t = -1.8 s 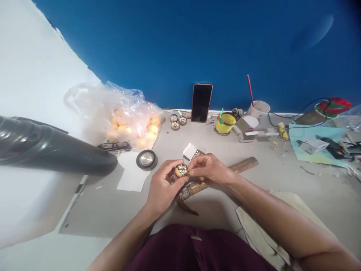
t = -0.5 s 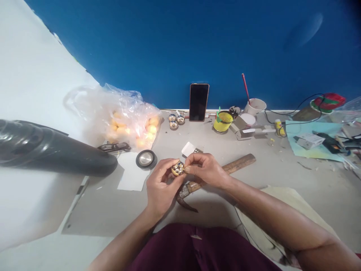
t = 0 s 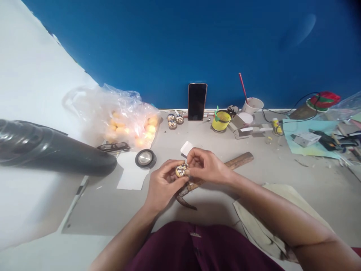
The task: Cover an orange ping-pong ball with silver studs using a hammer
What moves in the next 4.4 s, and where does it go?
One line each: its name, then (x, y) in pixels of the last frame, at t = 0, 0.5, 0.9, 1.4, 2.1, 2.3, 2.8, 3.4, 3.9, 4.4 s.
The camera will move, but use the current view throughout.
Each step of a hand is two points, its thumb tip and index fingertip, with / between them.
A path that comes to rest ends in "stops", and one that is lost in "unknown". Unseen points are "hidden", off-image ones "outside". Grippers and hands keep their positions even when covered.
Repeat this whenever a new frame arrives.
studded orange ping-pong ball: (182, 170) (183, 171) (183, 170) (172, 164) (162, 165) (167, 167) (170, 166) (177, 173) (177, 171) (165, 165)
claw hammer with wooden handle: (209, 177) (209, 177) (209, 177) (208, 176) (213, 170) (214, 167) (220, 158) (222, 163) (226, 162) (224, 170)
left hand: (188, 177)/(185, 165) (187, 174)/(187, 164) (182, 170)/(187, 162) (178, 169)/(173, 157) (166, 169)/(163, 157) (171, 171)/(169, 159) (174, 172)/(172, 159) (179, 179)/(178, 166) (180, 179)/(177, 166) (168, 170)/(167, 158)
right hand: (186, 173)/(189, 168) (188, 167)/(192, 168) (187, 168)/(192, 169) (192, 195)/(189, 184) unknown

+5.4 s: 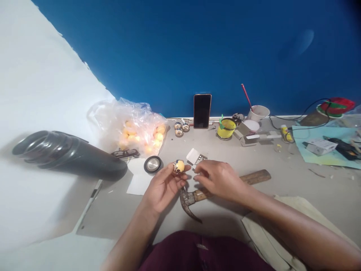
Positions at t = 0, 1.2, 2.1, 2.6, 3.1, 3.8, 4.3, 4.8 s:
small white cardboard stud box: (196, 158) (199, 160) (201, 160) (200, 158) (203, 154) (203, 151) (208, 139) (208, 137)
left hand: (175, 163)/(182, 164) (172, 163)/(179, 167) (175, 164)/(181, 170) (176, 165)/(182, 169) (177, 165)/(183, 171) (178, 166)/(184, 171) stops
right hand: (198, 176)/(199, 177) (206, 153)/(206, 152) (215, 154)/(209, 157) (212, 153)/(210, 154) (213, 155)/(212, 155) (206, 159)/(202, 144) (215, 144)/(216, 150) (203, 159)/(203, 162)

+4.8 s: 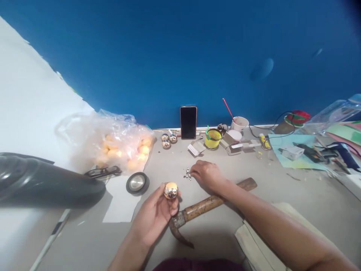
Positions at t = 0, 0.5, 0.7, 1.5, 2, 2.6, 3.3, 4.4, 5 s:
studded orange ping-pong ball: (171, 190) (175, 184) (182, 171) (181, 168) (182, 170) (181, 174) (183, 170) (184, 172) (185, 173)
left hand: (167, 184)/(173, 191) (172, 180)/(177, 181) (177, 169)/(181, 165) (182, 170)/(180, 160) (187, 173)/(181, 165) (189, 177)/(182, 166) (183, 173)/(183, 163) (189, 175)/(186, 167) (186, 177)/(185, 169)
right hand: (193, 172)/(192, 175) (190, 174)/(190, 177) (191, 174)/(192, 177) (193, 166)/(194, 168) (191, 170)/(193, 170) (192, 171)/(192, 169) (193, 167)/(194, 168) (189, 173)/(191, 172) (190, 174)/(191, 173)

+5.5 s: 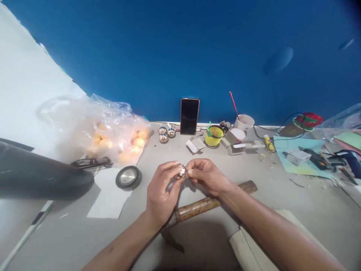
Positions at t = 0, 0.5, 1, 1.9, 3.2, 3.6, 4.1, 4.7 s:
studded orange ping-pong ball: (180, 172) (180, 171) (180, 170) (182, 171) (162, 175) (156, 168) (155, 170) (172, 172)
claw hammer with wooden handle: (201, 206) (201, 206) (201, 206) (201, 206) (212, 194) (213, 196) (202, 201) (198, 203)
left hand: (178, 176)/(182, 170) (178, 176)/(185, 171) (180, 175)/(181, 169) (182, 174)/(181, 164) (169, 178)/(165, 164) (164, 173)/(158, 160) (151, 175)/(160, 159) (175, 175)/(174, 166)
right hand: (186, 173)/(188, 175) (184, 173)/(188, 173) (183, 173)/(188, 174) (191, 161)/(196, 168) (195, 193)/(196, 195) (197, 205)/(197, 204) (184, 218)/(182, 209) (189, 176)/(191, 177)

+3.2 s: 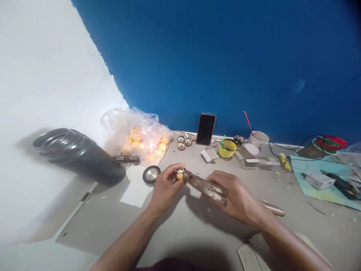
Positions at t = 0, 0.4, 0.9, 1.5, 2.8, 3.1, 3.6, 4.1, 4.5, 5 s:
studded orange ping-pong ball: (181, 175) (178, 168) (179, 169) (190, 174) (192, 177) (191, 179) (191, 179) (193, 184) (194, 186) (191, 179)
claw hammer with wooden handle: (225, 196) (225, 199) (213, 205) (210, 204) stops
left hand: (187, 178)/(184, 167) (183, 173)/(179, 162) (177, 172)/(182, 161) (192, 176)/(191, 170) (196, 182)/(190, 173) (194, 184)/(190, 174) (194, 185)/(191, 175) (198, 189)/(195, 178) (200, 191)/(195, 181) (193, 180)/(194, 174)
right hand: (210, 193)/(210, 194) (210, 205)/(210, 204) (195, 219)/(194, 210) (202, 181)/(203, 183) (198, 179)/(199, 180) (197, 179)/(199, 180) (197, 182)/(198, 182) (198, 185)/(199, 184) (197, 186)/(201, 185) (201, 175)/(206, 180)

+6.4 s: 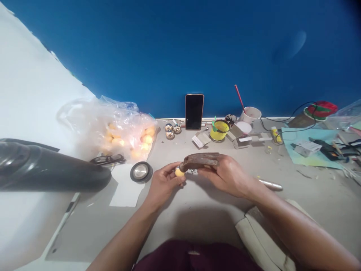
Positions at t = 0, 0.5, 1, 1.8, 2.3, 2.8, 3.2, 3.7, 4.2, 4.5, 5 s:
studded orange ping-pong ball: (180, 172) (169, 161) (167, 163) (174, 165) (174, 165) (177, 165) (180, 168) (182, 170) (184, 172) stops
claw hammer with wooden handle: (221, 166) (220, 174) (210, 188) stops
left hand: (188, 176)/(185, 164) (177, 166)/(170, 156) (174, 165)/(167, 156) (180, 168)/(175, 159) (181, 170)/(176, 159) (182, 172)/(178, 157) (185, 174)/(181, 161) (185, 175)/(182, 161) (185, 177)/(186, 165) (187, 178)/(187, 166) (189, 179)/(186, 169)
right hand: (200, 168)/(186, 162) (206, 175)/(202, 174) (189, 202)/(192, 191) (196, 169)/(199, 170) (201, 170)/(200, 174) (194, 174)/(195, 175) (191, 171)/(197, 169) (191, 174)/(192, 171) (190, 174)/(190, 173) stops

